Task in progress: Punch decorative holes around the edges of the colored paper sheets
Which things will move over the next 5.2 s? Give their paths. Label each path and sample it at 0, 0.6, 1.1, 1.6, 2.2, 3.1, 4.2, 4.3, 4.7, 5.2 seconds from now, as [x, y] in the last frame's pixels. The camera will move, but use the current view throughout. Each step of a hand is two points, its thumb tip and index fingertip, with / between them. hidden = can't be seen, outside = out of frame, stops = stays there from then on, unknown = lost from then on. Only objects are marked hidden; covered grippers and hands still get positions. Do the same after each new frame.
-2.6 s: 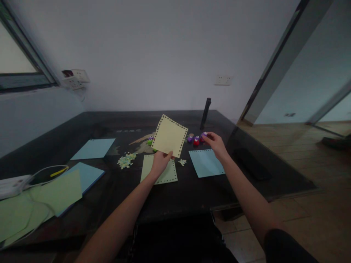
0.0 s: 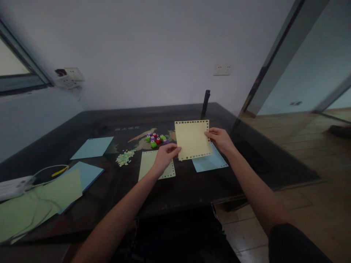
yellow punched paper sheet: [193, 140] [209, 151] [208, 155] stops
left hand: [182, 148]/[180, 150] [195, 158]/[196, 158] [195, 162]/[196, 160] [195, 162]/[197, 161] [196, 163]/[197, 162] [197, 162]/[198, 160] [151, 160]/[150, 150] stops
right hand: [205, 133]/[205, 133] [216, 144]/[215, 143] [214, 147]/[217, 147] [215, 149]/[216, 149] [214, 149]/[216, 149] [215, 149]/[217, 146] [165, 158]/[165, 148] stops

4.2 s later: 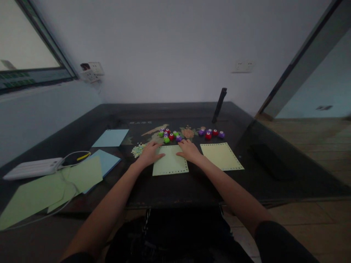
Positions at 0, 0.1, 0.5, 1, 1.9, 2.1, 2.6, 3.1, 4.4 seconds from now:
light green punched paper sheet: [171, 160] [171, 160] [171, 160] [171, 160] [171, 159] [171, 160] [175, 146] [172, 138] [212, 123]
left hand: [164, 154]/[163, 145] [164, 154]/[163, 145] [164, 154]/[163, 146] [164, 154]/[163, 147] [164, 154]/[166, 143] [163, 151]/[164, 141] [164, 147]/[165, 150] [161, 142]/[162, 145] [175, 137]/[173, 133]
right hand: [177, 154]/[178, 144] [178, 153]/[179, 145] [178, 153]/[178, 146] [179, 152]/[178, 145] [181, 148]/[179, 145] [181, 147]/[181, 145] [187, 137]/[189, 135] [179, 149]/[177, 147] [207, 137]/[208, 134]

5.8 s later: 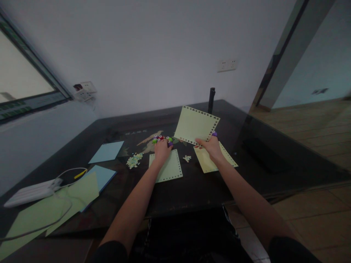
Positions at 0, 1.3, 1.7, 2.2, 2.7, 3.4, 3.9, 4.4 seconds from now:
purple craft punch: [170, 145] [178, 147] stops
left hand: [172, 146]/[169, 142] [183, 148]/[181, 145] stops

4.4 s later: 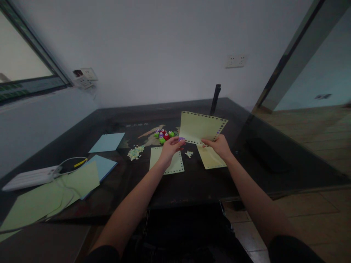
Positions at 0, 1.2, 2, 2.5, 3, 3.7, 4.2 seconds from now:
light green punched paper sheet: [202, 128] [203, 129] [205, 128] [207, 130] [207, 130] [210, 128] [210, 128]
purple craft punch: [182, 140] [180, 140] [184, 142] [186, 143] [186, 143] [187, 146] [186, 151]
left hand: [185, 141]/[183, 139] [184, 140]/[184, 139] [188, 142]/[188, 140] [190, 144]/[190, 142] [190, 144]/[190, 144] [191, 151]/[190, 142] [187, 158]/[193, 146]
right hand: [202, 141]/[201, 138] [202, 141]/[202, 139] [207, 142]/[206, 140] [209, 140]/[209, 134] [208, 140]/[208, 133] [210, 138]/[211, 131] [211, 137]/[212, 131]

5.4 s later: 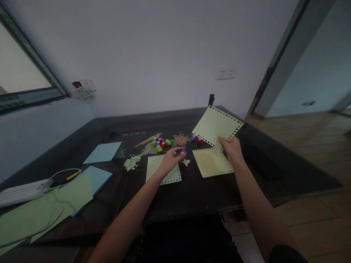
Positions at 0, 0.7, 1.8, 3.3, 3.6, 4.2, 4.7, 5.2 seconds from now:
light green punched paper sheet: [217, 128] [231, 134] [211, 149] [213, 161] stops
purple craft punch: [183, 152] [194, 139] hidden [195, 142] stops
left hand: [186, 154]/[185, 149] [198, 142]/[194, 143] [195, 151]/[191, 146] [190, 156]/[191, 157] [157, 153]/[155, 155] [159, 165]/[157, 154] stops
right hand: [218, 138]/[219, 132] [232, 143]/[233, 139] [222, 148]/[220, 147] [220, 151]/[218, 150] [194, 147]/[192, 147] [173, 160]/[172, 152] [173, 159]/[171, 154] [170, 161]/[169, 155]

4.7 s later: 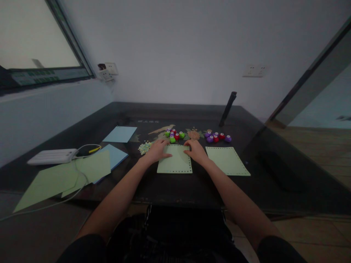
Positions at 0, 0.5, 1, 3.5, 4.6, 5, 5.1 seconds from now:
light green punched paper sheet: [175, 159] [175, 158] [181, 147] [168, 130] [185, 131] stops
green craft punch: [182, 135] [182, 135] hidden [190, 135] [200, 147] stops
left hand: [171, 156]/[170, 145] [171, 155]/[170, 144] [171, 143]/[171, 140] [170, 142]/[169, 144] [189, 147]/[188, 154] stops
right hand: [186, 151]/[184, 146] [183, 153]/[182, 147] [189, 141]/[188, 139] [186, 139]/[188, 136] [202, 147]/[201, 145] stops

